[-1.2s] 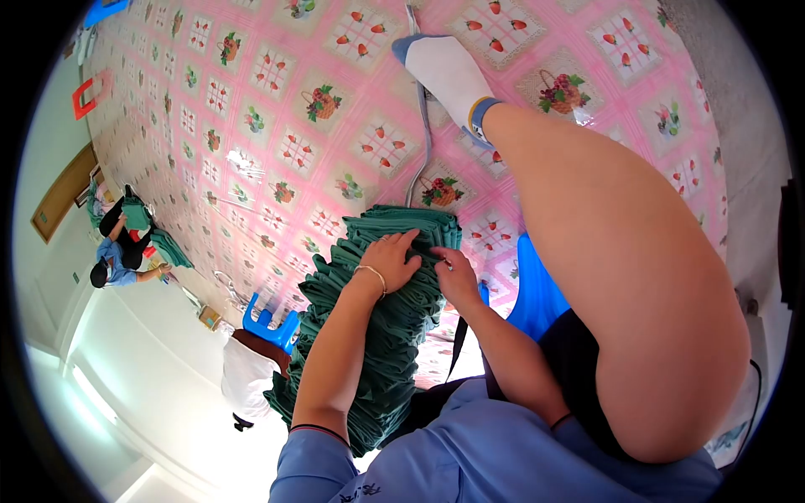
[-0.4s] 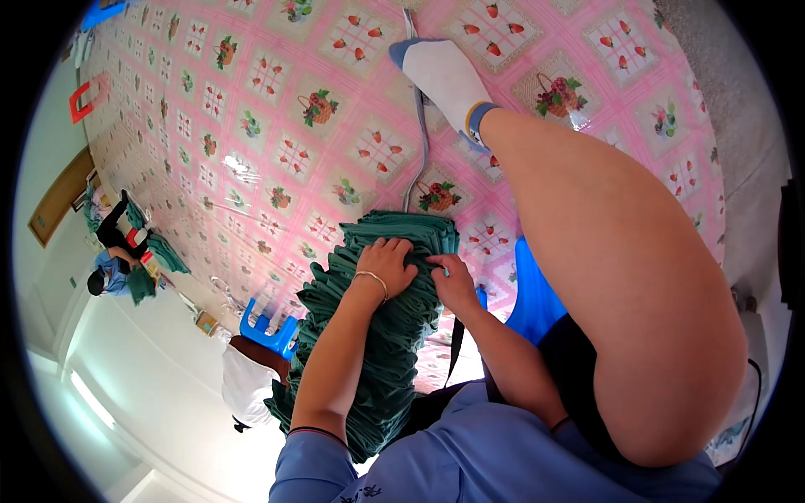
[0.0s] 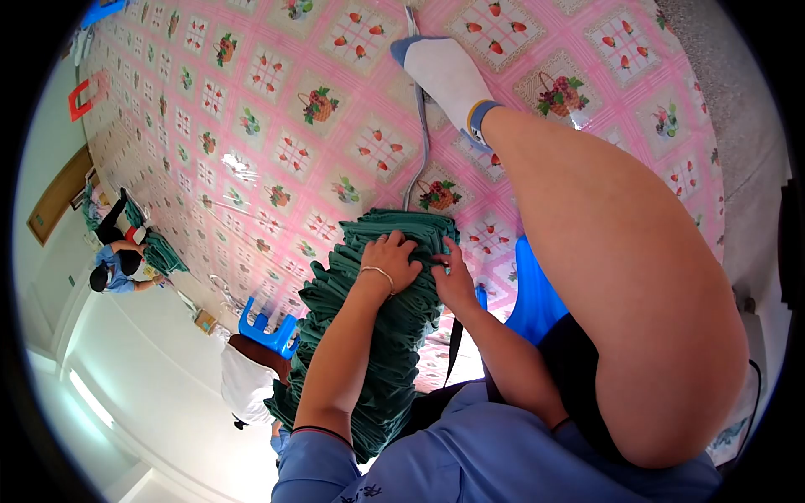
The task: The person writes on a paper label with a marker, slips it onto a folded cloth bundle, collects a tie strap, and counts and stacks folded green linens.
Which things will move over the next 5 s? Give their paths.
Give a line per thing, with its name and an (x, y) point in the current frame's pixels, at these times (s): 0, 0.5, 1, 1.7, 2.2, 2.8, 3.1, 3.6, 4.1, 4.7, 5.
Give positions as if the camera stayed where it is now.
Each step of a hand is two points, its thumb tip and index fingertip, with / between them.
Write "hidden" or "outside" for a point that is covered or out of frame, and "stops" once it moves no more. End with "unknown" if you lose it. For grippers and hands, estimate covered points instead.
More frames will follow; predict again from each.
left hand: (415, 264)/(412, 246) (414, 267)/(410, 249) (412, 251)/(417, 230) (423, 253)/(424, 239) (429, 254)/(430, 233) (432, 269)/(433, 241) (402, 282)/(400, 243) (331, 435)/(299, 426) (356, 428)/(315, 431) (362, 400)/(306, 394) (373, 406)/(309, 388)
right hand: (437, 267)/(437, 248) (433, 270)/(430, 251) (432, 269)/(432, 250) (433, 268)/(442, 241) (441, 264)/(450, 245) (444, 259)/(455, 234) (443, 260)/(457, 235) (343, 327)/(335, 296) (333, 449)/(299, 429) (330, 404)/(296, 391) (332, 403)/(295, 384)

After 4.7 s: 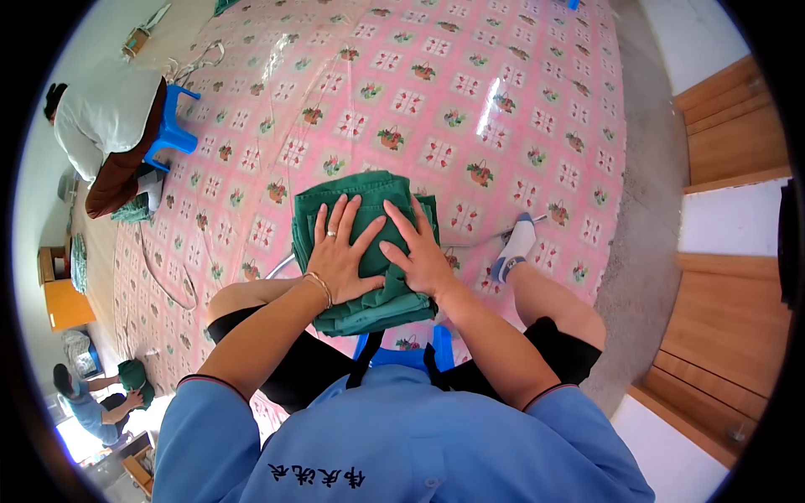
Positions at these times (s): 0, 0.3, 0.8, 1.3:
left hand: (378, 278)/(383, 217) (417, 289)/(409, 222) (432, 286)/(416, 212) (430, 289)/(415, 216)
right hand: (385, 248)/(389, 206) (413, 251)/(422, 209) (469, 236)/(479, 248) (486, 234)/(481, 239)

